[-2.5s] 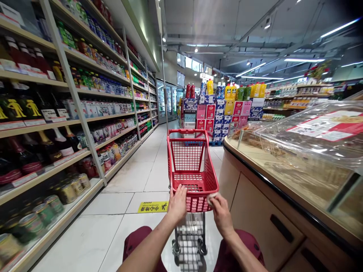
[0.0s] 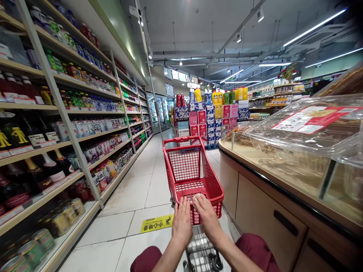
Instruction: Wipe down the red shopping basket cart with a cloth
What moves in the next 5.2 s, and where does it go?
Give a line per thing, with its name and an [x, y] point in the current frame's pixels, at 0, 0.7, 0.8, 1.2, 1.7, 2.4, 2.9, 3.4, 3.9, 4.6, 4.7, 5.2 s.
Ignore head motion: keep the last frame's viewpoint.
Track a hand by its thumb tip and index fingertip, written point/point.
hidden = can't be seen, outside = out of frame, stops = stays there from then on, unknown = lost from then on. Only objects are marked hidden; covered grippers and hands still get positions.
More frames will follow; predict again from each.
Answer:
small white cloth: [197, 198] [206, 197] [195, 199] [195, 199] [217, 194] [198, 196] [219, 192] [211, 206] [200, 201] [200, 210] [193, 210] [222, 216]
left hand: [185, 221]/[188, 201] [186, 221]/[189, 201] [185, 221]/[189, 201] [186, 221]/[189, 202] [187, 222]/[191, 202] [186, 224]/[190, 202] [183, 220]/[187, 200] [211, 208]/[212, 196] [201, 211]/[201, 198] [199, 211]/[203, 205] [192, 212]/[195, 207] [222, 225]/[222, 218]
right hand: [207, 205]/[199, 197] [211, 204]/[204, 194] [206, 206]/[198, 197] [206, 207]/[198, 198] [215, 202]/[208, 193] [205, 201]/[199, 193] [216, 201]/[208, 191] [216, 199]/[215, 187] [215, 204]/[213, 194] [221, 205]/[217, 199] [219, 209]/[214, 200] [235, 202]/[232, 194]

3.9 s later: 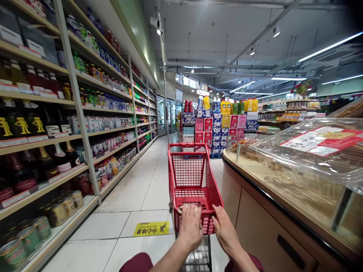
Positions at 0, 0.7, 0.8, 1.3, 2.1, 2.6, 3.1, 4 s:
red shopping basket cart: [193, 189] [196, 193] [195, 194] [192, 198] [187, 207] [187, 211] [189, 206] [188, 205]
small white cloth: [198, 212] [197, 221] [189, 220] [219, 232] [167, 197] [155, 195] [160, 192] [164, 193]
left hand: [198, 222]/[199, 209] [196, 223]/[200, 217] [188, 223]/[192, 218] [219, 242]/[220, 234] [171, 198]/[173, 196] [158, 199]/[164, 193] [157, 196]/[164, 188] [152, 196]/[161, 188]
right hand: [214, 218]/[212, 207] [219, 220]/[216, 212] [217, 224]/[213, 214] [235, 218]/[232, 209] [219, 219]/[215, 219] [231, 217]/[228, 221] [236, 214]/[233, 212] [168, 200]/[164, 187]

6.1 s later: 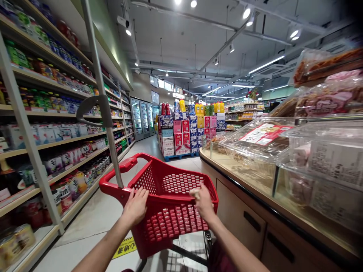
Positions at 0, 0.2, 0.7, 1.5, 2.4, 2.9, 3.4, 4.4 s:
red shopping basket cart: [166, 202] [163, 204] [162, 209] [167, 207] [168, 209] [168, 210] [170, 211] [170, 215]
small white cloth: [195, 193] [187, 200] [177, 199] [218, 198] [192, 201] [214, 199] [204, 200] [133, 212]
left hand: [148, 204]/[151, 192] [148, 207]/[149, 196] [160, 215]/[153, 201] [163, 220]/[157, 203] [163, 220]/[160, 201] [162, 224]/[162, 201] [166, 225]/[163, 202] [110, 220]/[120, 198]
right hand: [194, 200]/[189, 193] [180, 205]/[179, 194] [186, 202]/[182, 197] [219, 202]/[213, 196] [206, 204]/[199, 195] [210, 206]/[202, 195] [206, 211]/[199, 197] [146, 222]/[137, 209]

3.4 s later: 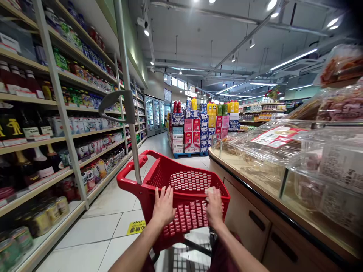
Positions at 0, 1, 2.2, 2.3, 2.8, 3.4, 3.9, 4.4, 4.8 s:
small white cloth: [209, 192] [148, 192] [149, 197] [152, 213] [149, 188] [164, 188] [184, 188] [211, 189] [216, 192]
left hand: [174, 207]/[172, 188] [131, 195]/[138, 180] [127, 199]/[139, 182] [127, 199]/[139, 182] [126, 200]/[139, 182] [151, 200]/[158, 185] [157, 203]/[163, 186] [158, 202]/[162, 186] [160, 201]/[163, 186]
right hand: [211, 201]/[205, 189] [158, 202]/[152, 190] [150, 215]/[139, 211] [148, 223]/[137, 220] [153, 202]/[146, 192] [176, 197]/[168, 188] [196, 197]/[188, 187] [216, 198]/[210, 189] [219, 197]/[212, 188]

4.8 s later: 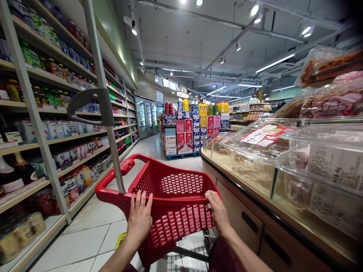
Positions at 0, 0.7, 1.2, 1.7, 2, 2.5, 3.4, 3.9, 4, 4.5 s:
small white cloth: [209, 197] [210, 196] [194, 197] [147, 193] [140, 231] [161, 199] [192, 218] [205, 194] [208, 201] [196, 199]
left hand: [147, 214]/[151, 195] [148, 216]/[152, 195] [148, 219]/[151, 197] [117, 216]/[122, 195] [113, 216]/[121, 193] [114, 216]/[120, 192] [155, 210]/[158, 193] [165, 208]/[169, 192] stops
right hand: [212, 202]/[204, 193] [213, 206]/[205, 193] [206, 208]/[197, 197] [153, 210]/[144, 202] [141, 232]/[133, 227] [162, 218]/[155, 212] [193, 216]/[186, 212] [208, 207]/[203, 200] [209, 208]/[204, 203] unknown

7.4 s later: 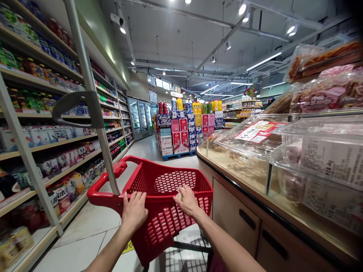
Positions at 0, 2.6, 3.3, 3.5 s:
red shopping basket cart: [160, 202] [156, 209] [154, 209] [150, 209]
small white cloth: [179, 196] [189, 197] [182, 197] [199, 193]
left hand: [143, 207]/[148, 194] [146, 203]/[145, 197] [139, 204]/[141, 204] [139, 204]/[141, 205]
right hand: [178, 196]/[178, 188] [197, 200]/[191, 196] [190, 201]/[183, 193] [199, 196]/[193, 190]

